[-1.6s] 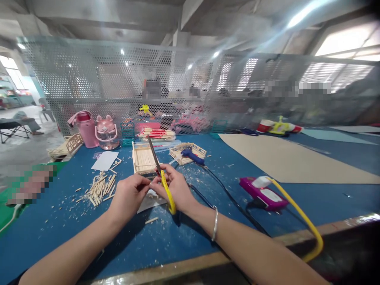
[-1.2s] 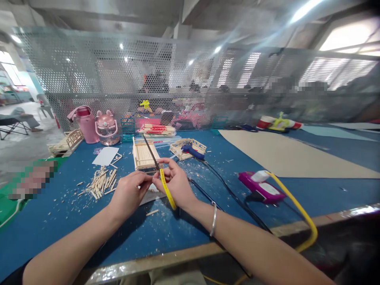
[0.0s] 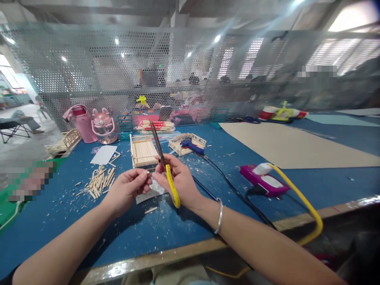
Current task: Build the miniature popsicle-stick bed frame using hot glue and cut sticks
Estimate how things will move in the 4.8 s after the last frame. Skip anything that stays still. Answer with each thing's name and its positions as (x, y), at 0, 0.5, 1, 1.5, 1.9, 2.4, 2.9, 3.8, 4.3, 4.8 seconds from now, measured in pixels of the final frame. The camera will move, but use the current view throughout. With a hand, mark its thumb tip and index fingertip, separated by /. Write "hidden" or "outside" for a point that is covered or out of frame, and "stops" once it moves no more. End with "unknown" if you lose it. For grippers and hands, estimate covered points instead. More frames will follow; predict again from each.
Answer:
scissors with yellow and red handles: (166, 168) (153, 176) (153, 177) (155, 179) (156, 180) (156, 178) (157, 179) stops
small cut wooden stick piece: (150, 174) (140, 172) (140, 173) stops
left hand: (150, 173)/(150, 178) (140, 166)/(139, 167) (143, 169)/(142, 170) (144, 172)/(146, 171) (143, 173)/(146, 173) (142, 172)/(145, 173) (144, 175)/(145, 180) (144, 173)/(148, 176) (143, 175)/(142, 185) (140, 176)/(148, 183)
right hand: (151, 176)/(155, 162) (140, 199)/(144, 166) (140, 201)/(144, 166) (140, 207)/(143, 168) (144, 207)/(144, 173) (145, 209)/(145, 171) (147, 212)/(144, 168) (147, 208)/(145, 177) (146, 215)/(143, 172) (144, 220)/(141, 174)

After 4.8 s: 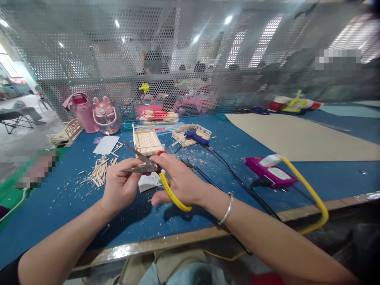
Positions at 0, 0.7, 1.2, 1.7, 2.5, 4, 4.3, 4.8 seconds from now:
scissors with yellow and red handles: (160, 171) (161, 171) (160, 171) (175, 160) (173, 163) (159, 167) (159, 165) (161, 168)
small cut wooden stick piece: (144, 165) (145, 164) (146, 166) (155, 169) (154, 168) (142, 162) stops
left hand: (144, 165)/(152, 172) (142, 164)/(150, 169) (147, 167)/(155, 171) (157, 167)/(154, 184) (156, 163)/(154, 175) (146, 158)/(144, 158) (147, 161)/(146, 161) (144, 166)/(149, 171)
right hand: (148, 208)/(145, 163) (149, 211)/(146, 162) (149, 211)/(145, 163) (155, 171)/(157, 156) (155, 169)/(158, 152) (144, 188)/(147, 158) (145, 192)/(147, 157) (148, 198)/(149, 161)

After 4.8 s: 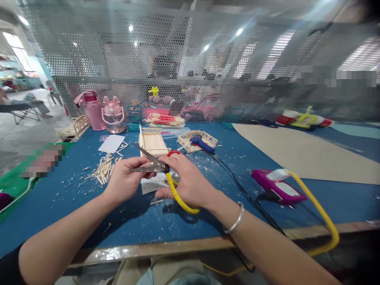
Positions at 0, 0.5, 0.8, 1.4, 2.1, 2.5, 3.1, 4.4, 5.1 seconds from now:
scissors with yellow and red handles: (167, 172) (168, 173) (169, 173) (170, 172) (169, 172) (168, 173) (166, 177) (225, 185) (230, 189)
small cut wooden stick piece: (151, 165) (151, 166) (151, 167) (152, 167) (152, 165) (151, 166) (149, 169) (149, 177) (154, 178)
left hand: (151, 168)/(155, 173) (154, 170)/(158, 172) (156, 171)/(156, 169) (159, 167)/(155, 169) (157, 166)/(154, 171) (154, 165)/(156, 171) (154, 166)/(156, 169) (150, 179)/(147, 184) (155, 179)/(156, 185)
right hand: (153, 201)/(155, 163) (155, 193)/(156, 165) (157, 187)/(157, 166) (159, 181)/(158, 168) (153, 196)/(155, 163) (153, 195)/(155, 164) (151, 190)/(151, 170) (229, 187)/(227, 183) (157, 179)/(153, 181)

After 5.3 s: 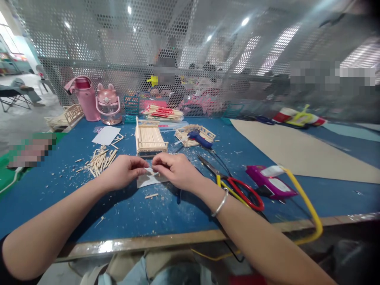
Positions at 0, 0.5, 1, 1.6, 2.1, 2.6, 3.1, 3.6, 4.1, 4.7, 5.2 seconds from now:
small cut wooden stick piece: (150, 168) (142, 173) (142, 171) (143, 169) (141, 168) (148, 170) hidden hidden hidden hidden hidden
left hand: (147, 172)/(149, 172) (137, 180)/(141, 174) (139, 183)/(138, 180) (145, 178)/(147, 170) (143, 158)/(143, 165) (149, 163)/(143, 173) (141, 188)/(143, 178) (140, 188)/(141, 180) (141, 187)/(139, 182) (141, 187)/(144, 176) (142, 184)/(143, 178)
right hand: (155, 166)/(151, 169) (143, 180)/(145, 181) (140, 176)/(143, 177) (144, 173)/(143, 175) (142, 172)/(145, 175) (148, 170)/(149, 172) (142, 175)/(144, 175) (141, 177)/(144, 177) (141, 177)/(144, 178) (143, 177)/(147, 179) (154, 171)/(150, 172)

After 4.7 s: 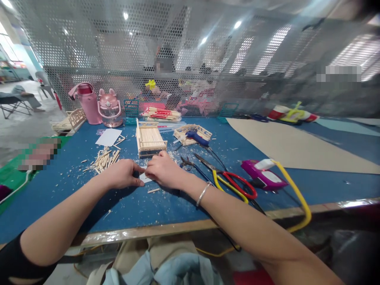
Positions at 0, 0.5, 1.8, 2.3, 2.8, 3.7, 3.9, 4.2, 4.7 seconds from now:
left hand: (143, 184)/(146, 174) (145, 180)/(145, 176) (142, 175)/(148, 154) (141, 179)/(148, 149) (141, 178)/(147, 149) (141, 175)/(148, 151) (140, 177)/(147, 151) (141, 178)/(146, 151) (143, 174)/(147, 158)
right hand: (146, 174)/(149, 176) (155, 168)/(152, 170) (147, 170)/(149, 172) (142, 173)/(144, 175) (141, 172)/(143, 173) (145, 172)/(147, 174) (143, 171)/(144, 172) (142, 172)/(144, 174) (142, 162)/(144, 163)

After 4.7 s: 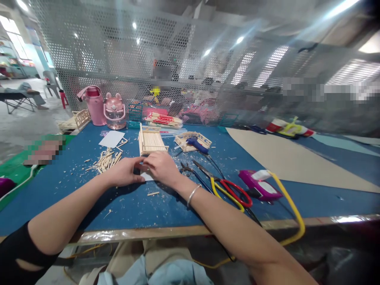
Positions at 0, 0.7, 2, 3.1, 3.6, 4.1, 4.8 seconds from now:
blue hot glue gun: (197, 145) (197, 145) (196, 142) (203, 136) (192, 127) (229, 97) (214, 168)
left hand: (143, 177)/(148, 160) (144, 151)/(145, 151) (144, 150)/(143, 154) (145, 151)/(143, 155) stops
right hand: (144, 164)/(145, 165) (145, 148)/(144, 151) (195, 133)/(197, 136) (199, 139)/(202, 143) (180, 132)/(180, 131) (212, 105)/(212, 106) (210, 173)/(209, 168)

